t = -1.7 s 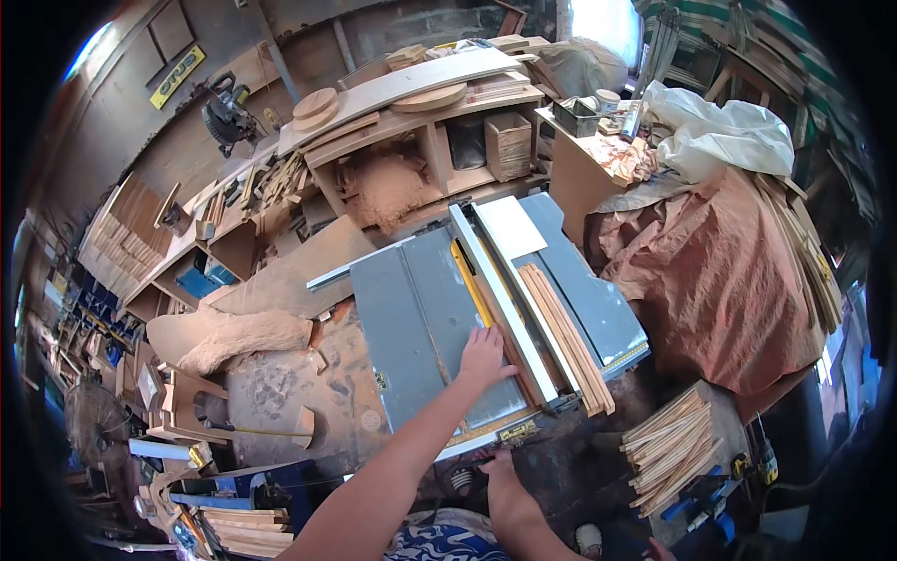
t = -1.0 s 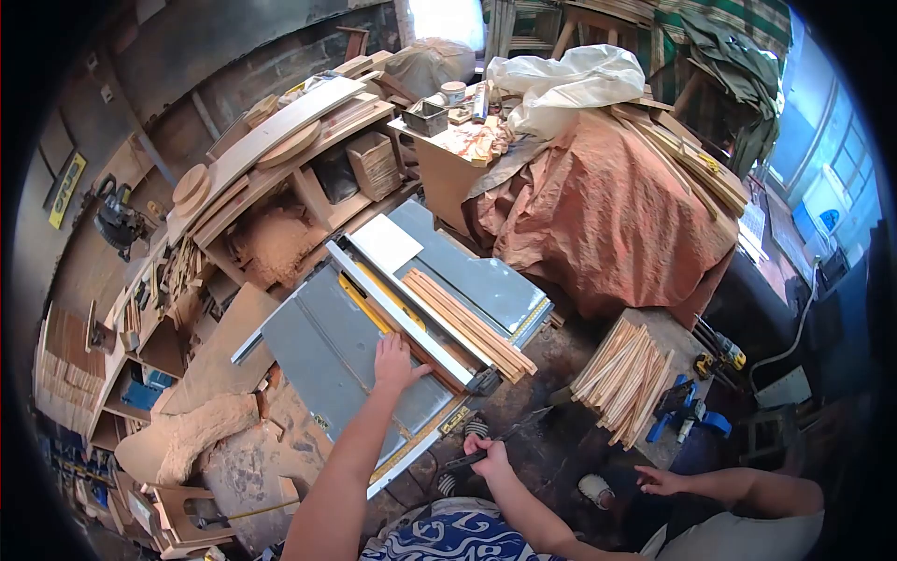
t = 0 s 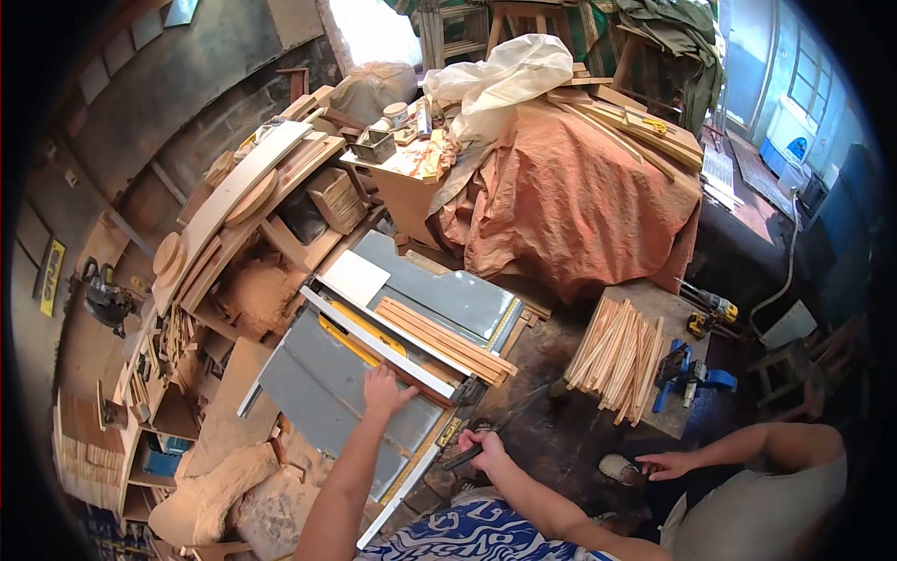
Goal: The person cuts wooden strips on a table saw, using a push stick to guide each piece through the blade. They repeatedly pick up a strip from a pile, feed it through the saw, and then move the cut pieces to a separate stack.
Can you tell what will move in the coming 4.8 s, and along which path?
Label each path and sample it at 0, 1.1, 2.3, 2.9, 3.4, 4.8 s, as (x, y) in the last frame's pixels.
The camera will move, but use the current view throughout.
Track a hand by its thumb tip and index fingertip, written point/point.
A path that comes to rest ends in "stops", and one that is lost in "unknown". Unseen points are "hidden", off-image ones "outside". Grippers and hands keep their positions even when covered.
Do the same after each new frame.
black push stick: (499, 422) (569, 459) (578, 523) (561, 415) (437, 314) (427, 305)
thin wooden strip: (408, 380) (472, 458) (645, 512) hidden hidden hidden
left hand: (417, 386)/(392, 366) (458, 442)/(448, 432) (605, 503)/(614, 486) (448, 496)/(449, 496) (430, 480)/(435, 479) (406, 475)/(412, 455)
right hand: (472, 431)/(468, 427) (542, 469)/(547, 467) (563, 537)/(564, 530) (557, 472)/(557, 468) (474, 348)/(481, 341) (466, 350)/(467, 340)

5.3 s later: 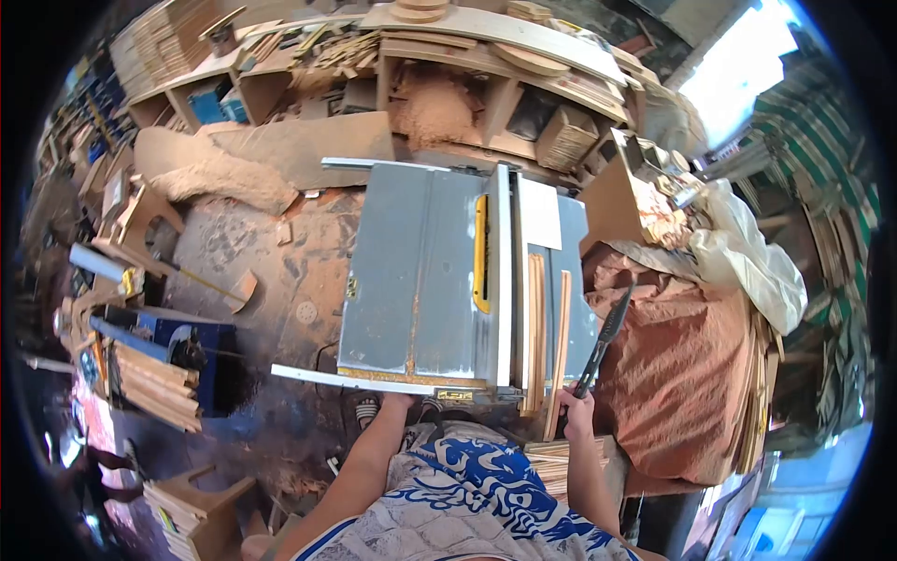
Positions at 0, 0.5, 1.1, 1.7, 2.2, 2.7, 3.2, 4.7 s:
black push stick: (601, 346) (539, 407) (496, 445) (507, 440) (508, 476) (506, 446) (543, 454) (487, 394)
thin wooden strip: (559, 353) (485, 407) (467, 414) (485, 391) (485, 382) (486, 346) (486, 333) (487, 288)
left hand: (390, 357)/(409, 349) (443, 431)/(448, 434) (469, 400)/(471, 379) (483, 408)/(489, 373) (486, 404)/(489, 365) (491, 367)/(490, 321) (490, 358)/(489, 309) (490, 319)/(490, 270)
right hand: (558, 389)/(570, 385) (489, 460)/(505, 456) (462, 486)/(473, 489) (486, 465)/(490, 466) (482, 467)/(494, 469) (485, 431)/(496, 433) (502, 482)/(509, 471) (475, 473)/(493, 434)

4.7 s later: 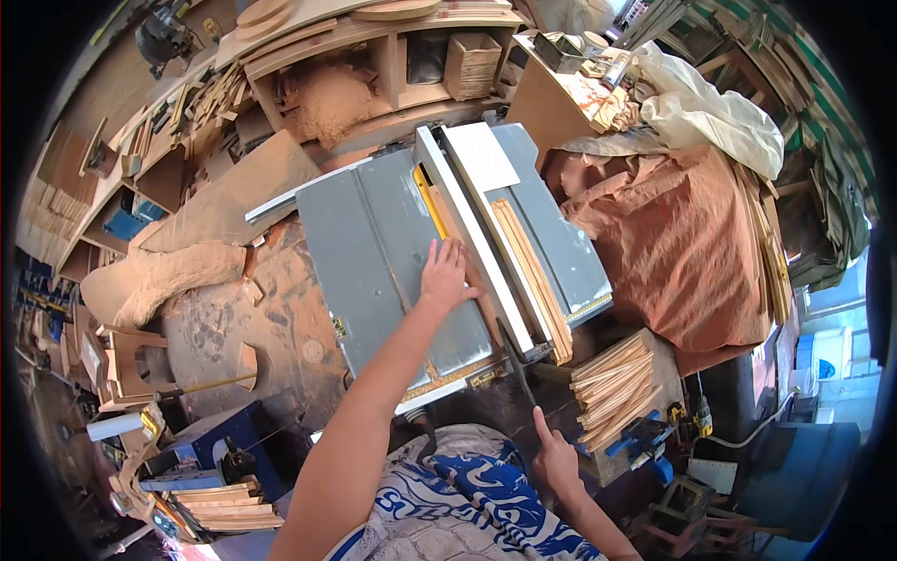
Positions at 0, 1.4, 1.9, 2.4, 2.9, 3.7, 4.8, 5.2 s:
black push stick: (517, 369) (460, 216) (548, 236) hidden hidden (575, 346) (548, 414) (535, 397)
thin wooden strip: (467, 266) (420, 138) (260, 189) (243, 529) (229, 523) hidden hidden hidden
thin wooden strip: hidden hidden hidden hidden hidden (526, 371) (502, 343) (491, 317)
left hand: (484, 293)/(461, 244) (415, 150)/(404, 124) (267, 190)/(262, 183) (234, 522)/(230, 530) (222, 517)/(220, 518) (518, 365)/(523, 347) (510, 357)/(492, 320) (503, 335)/(481, 292)
right hand: (541, 447)/(540, 406) (471, 263)/(467, 216) (554, 284)/(558, 281) (549, 312)/(557, 303) (557, 302)/(563, 298) (553, 413)/(563, 407) (533, 408)/(531, 406) (524, 384)/(521, 386)

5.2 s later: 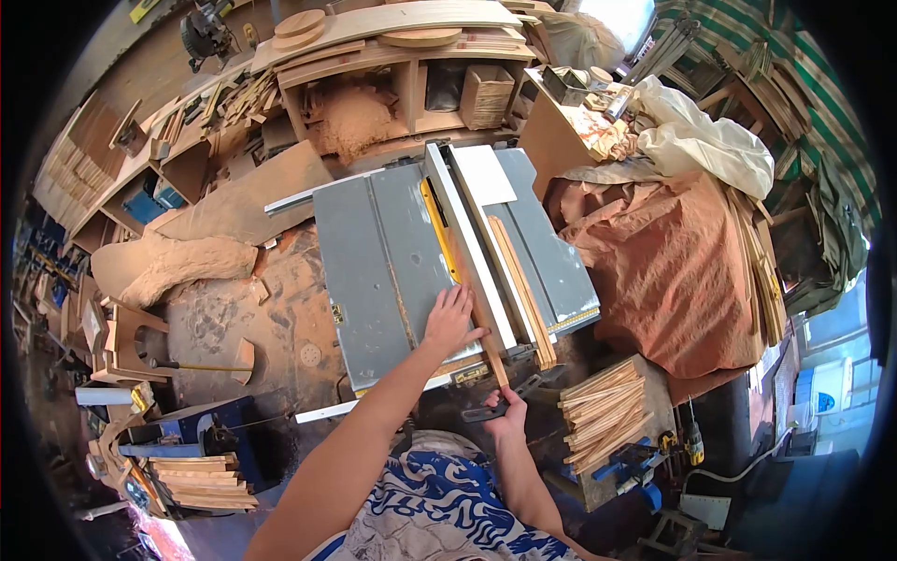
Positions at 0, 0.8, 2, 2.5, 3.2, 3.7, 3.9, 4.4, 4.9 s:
black push stick: (516, 394) (515, 415) (497, 347) (466, 264) (542, 258) hidden hidden hidden hidden
thin wooden strip: (478, 311) (468, 309) (460, 249) (435, 178) (329, 163) (211, 485) (206, 507) stops
left hand: (487, 328)/(469, 287) (482, 327)/(466, 283) (465, 264)/(451, 227) (437, 193)/(429, 162) (329, 167)/(325, 159) (203, 473)/(194, 481) (205, 501)/(199, 509) (208, 498)/(201, 505) (202, 496)/(201, 502)
right hand: (506, 381)/(503, 382) (534, 483)/(534, 455) (514, 409)/(510, 366) (479, 314)/(476, 268) (541, 304)/(547, 308) (527, 335)/(531, 340) (519, 337)/(524, 342) (521, 345)/(525, 349) (521, 349)/(525, 351)

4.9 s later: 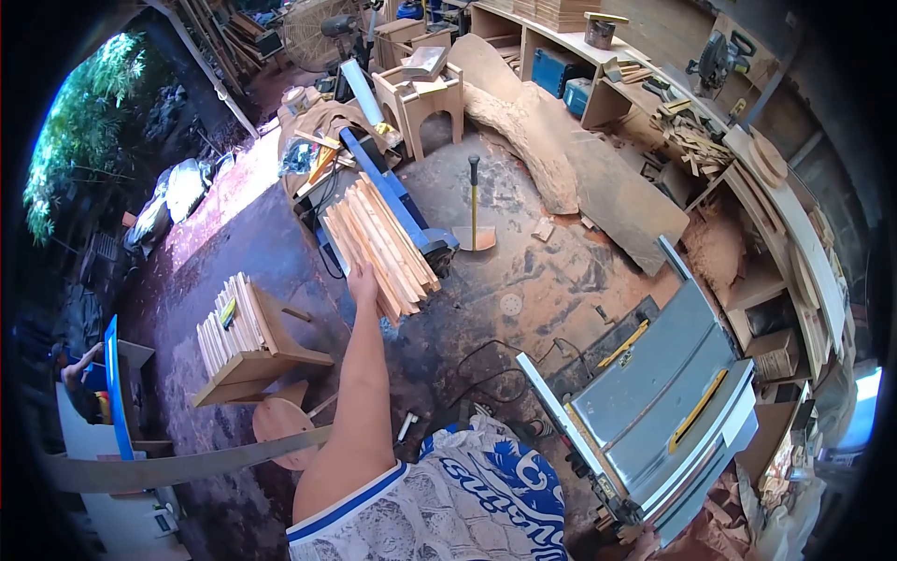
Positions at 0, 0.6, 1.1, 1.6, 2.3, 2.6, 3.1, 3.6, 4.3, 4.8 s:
black push stick: hidden (714, 539) (615, 548) outside (587, 556) (584, 556) (603, 537) (605, 537) (606, 534) (650, 502)
thin wooden strip: hidden (699, 505) (628, 509) (627, 507) (649, 489) (648, 488) (666, 474) (671, 469) (677, 463) (710, 432)
left hand: (370, 258)/(357, 255) (614, 423)/(619, 414) (636, 511)/(637, 509) (628, 507)/(649, 493) (648, 499)/(674, 473) (645, 500)/(674, 471) (662, 484)/(689, 453) (665, 478)/(692, 447) (667, 474)/(694, 443) (699, 438)/(719, 409)
right hand: (643, 518)/(641, 521) (659, 546)/(663, 547) outside (567, 548)/(567, 551) (589, 539)/(592, 540) (589, 539)/(590, 541) (612, 523)/(614, 528) outside outside/(587, 560) (608, 541)/(641, 522)

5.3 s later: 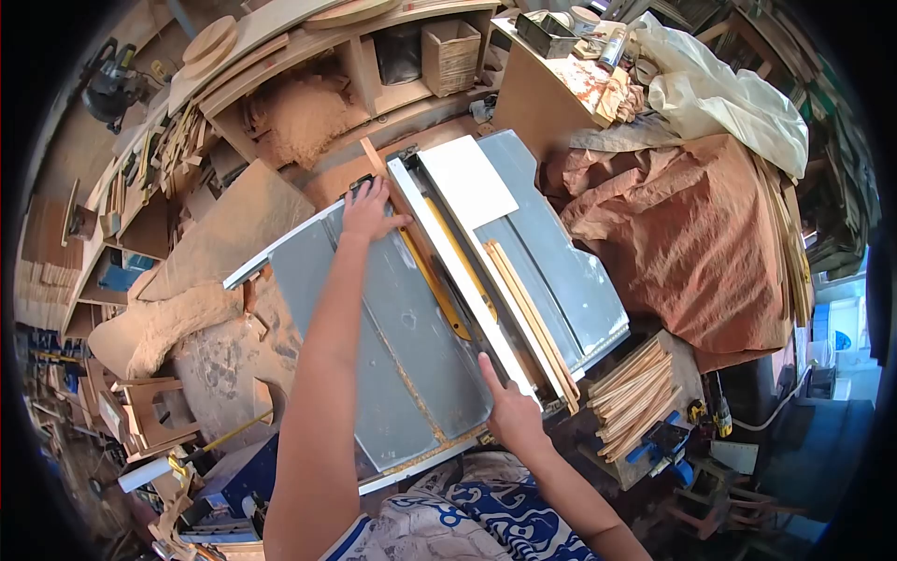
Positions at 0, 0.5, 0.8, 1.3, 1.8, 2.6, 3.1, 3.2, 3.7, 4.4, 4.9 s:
black push stick: (472, 334) (486, 312) (586, 345) (611, 337) (632, 401) (581, 468) (583, 484) (585, 481) (567, 465) (556, 492) (552, 485)
thin wooden strip: (402, 215) (344, 165) (230, 336) outside hidden hidden hidden hidden hidden hidden hidden
thin wooden strip: hidden hidden hidden hidden (519, 393) (514, 452) (517, 432) (516, 428) (504, 402) (496, 396) (489, 402)
left hand: (410, 216)/(384, 176) (341, 162)/(330, 155) (232, 337)/(227, 325) outside (267, 533)/(258, 527) (511, 452)/(486, 422) (520, 444)/(503, 412) (521, 442)/(502, 410) (515, 419)/(480, 366) (507, 408)/(475, 358) (508, 407)/(474, 358)
right hand: (500, 406)/(487, 351) (503, 349)/(508, 310) (573, 385)/(577, 385) (587, 400)/(591, 385) (590, 458)/(596, 450) (546, 502)/(551, 502) (553, 479)/(563, 479) (554, 478)/(566, 476) (544, 464)/(551, 456) (575, 544)/(583, 527) (578, 536)/(575, 518)

